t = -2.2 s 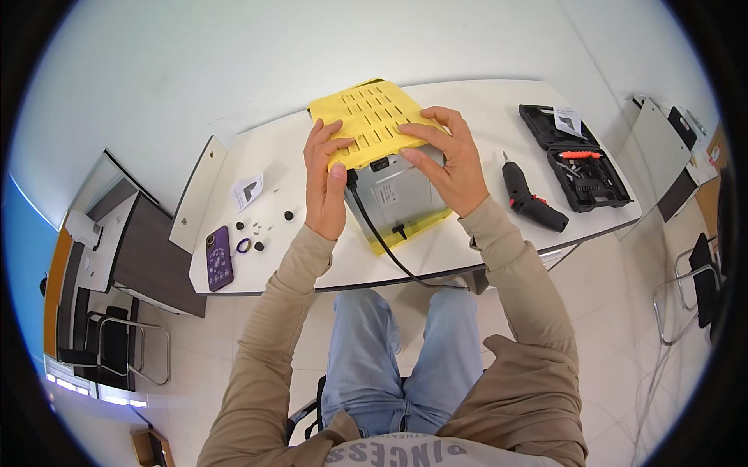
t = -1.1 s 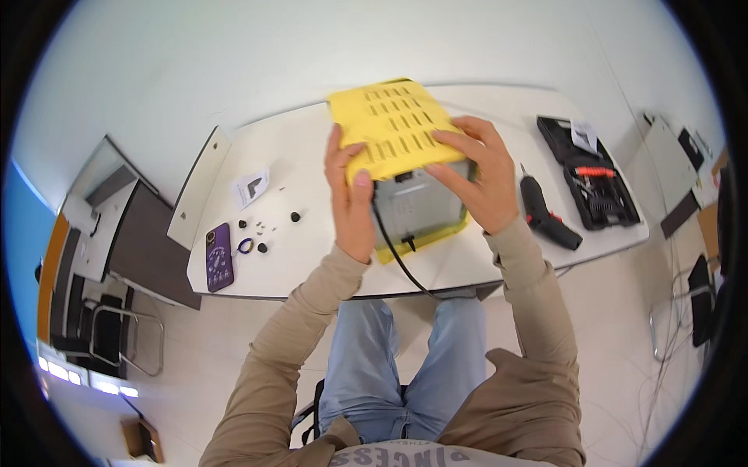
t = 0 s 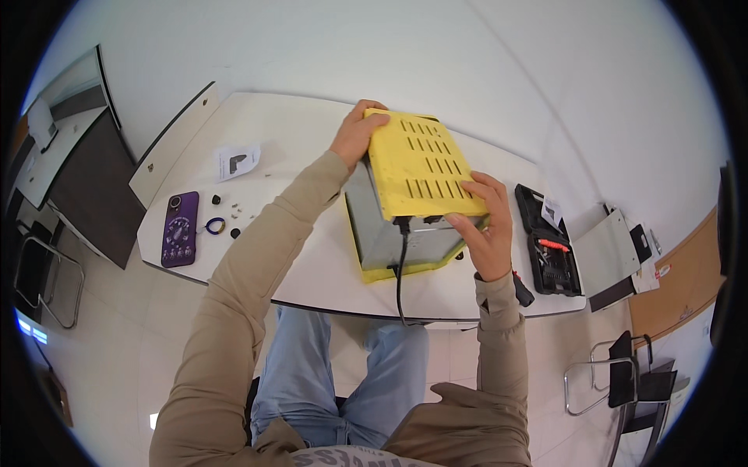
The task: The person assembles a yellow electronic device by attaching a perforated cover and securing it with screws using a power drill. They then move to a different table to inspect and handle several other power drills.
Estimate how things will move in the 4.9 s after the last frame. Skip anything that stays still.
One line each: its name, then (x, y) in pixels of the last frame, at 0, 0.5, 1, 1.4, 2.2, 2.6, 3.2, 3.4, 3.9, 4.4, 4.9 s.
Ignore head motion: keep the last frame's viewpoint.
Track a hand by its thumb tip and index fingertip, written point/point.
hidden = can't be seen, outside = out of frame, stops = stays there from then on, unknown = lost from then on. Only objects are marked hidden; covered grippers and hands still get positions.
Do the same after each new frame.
left hand: (388, 117)/(388, 114) (378, 116)/(378, 111) (389, 135)/(376, 123) (396, 131)/(381, 129) (412, 132)/(386, 132) (401, 130)/(387, 134) (390, 130)/(379, 144) (389, 128)/(379, 145) (401, 155)/(371, 135) (394, 151)/(371, 139) (379, 149)/(365, 134)
right hand: (448, 218)/(466, 187) (440, 218)/(458, 183) (468, 231)/(473, 187) (472, 230)/(477, 187) (480, 228)/(485, 189) (463, 237)/(482, 187) (452, 261)/(483, 192) (449, 260)/(486, 194) (453, 256)/(490, 195) (455, 258)/(489, 195) (433, 262)/(474, 203)

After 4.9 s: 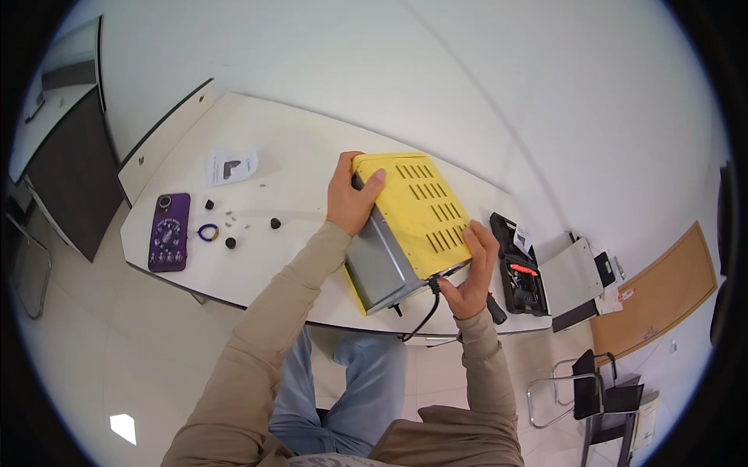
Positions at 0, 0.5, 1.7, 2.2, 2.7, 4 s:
left hand: (382, 173)/(368, 156) (372, 170)/(364, 157) (412, 179)/(414, 162) (417, 187)/(401, 157) (403, 200)/(387, 158) (404, 207)/(391, 164)
right hand: (427, 282)/(466, 231) (412, 278)/(454, 232) (406, 281)/(440, 239) (402, 289)/(440, 244) (402, 294)/(441, 245) (385, 270)/(454, 246)

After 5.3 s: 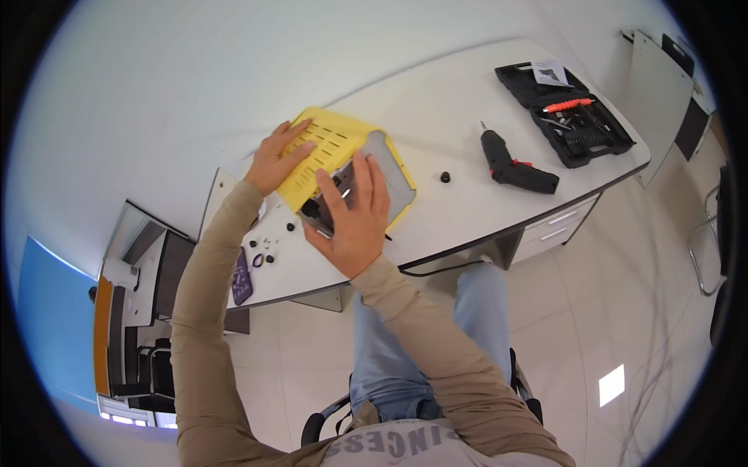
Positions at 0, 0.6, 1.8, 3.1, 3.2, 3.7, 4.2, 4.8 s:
small metal screw: hidden hidden hidden (303, 300) (329, 271) (325, 203) stops
left hand: (309, 147)/(310, 121) (319, 136)/(310, 119) (347, 133)/(322, 114) (315, 139)/(303, 122) (318, 137)/(307, 120) (318, 137)/(309, 123) (325, 138)/(311, 121) (329, 141)/(315, 121)
right hand: (312, 221)/(320, 174) (408, 222)/(420, 181) (264, 241)/(262, 233) (306, 304)/(304, 299) (334, 272)/(331, 266) (334, 209)/(335, 206) (331, 204)/(331, 201) (332, 199)/(336, 193)

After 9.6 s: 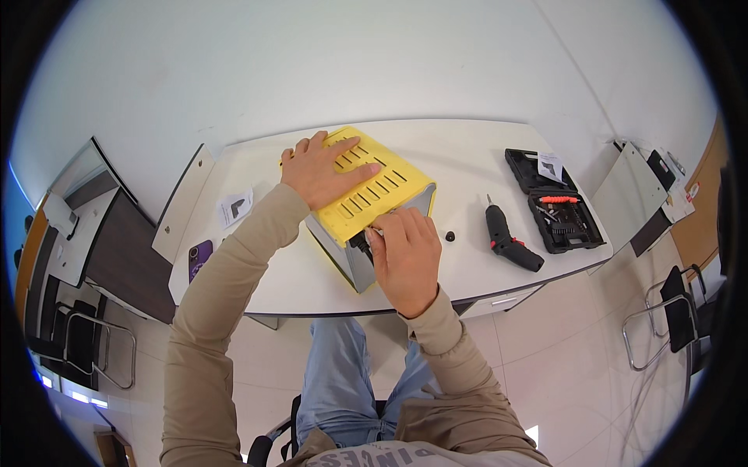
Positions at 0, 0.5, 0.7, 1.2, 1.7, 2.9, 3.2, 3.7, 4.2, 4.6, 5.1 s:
black and red cordless drill: (506, 242) (506, 242) (506, 242) (506, 242) (506, 242) (520, 225) (537, 234) (518, 258) (452, 299) (440, 300) (438, 297)
right hand: (369, 231)/(378, 229) (368, 228)/(381, 233) (370, 231)/(382, 234) (375, 233)/(383, 235) (367, 239)/(381, 235) (520, 249)/(525, 231) (541, 253)/(526, 236) (517, 278)/(510, 262) (433, 343)/(473, 289) (426, 338)/(463, 289) (426, 334)/(462, 286)

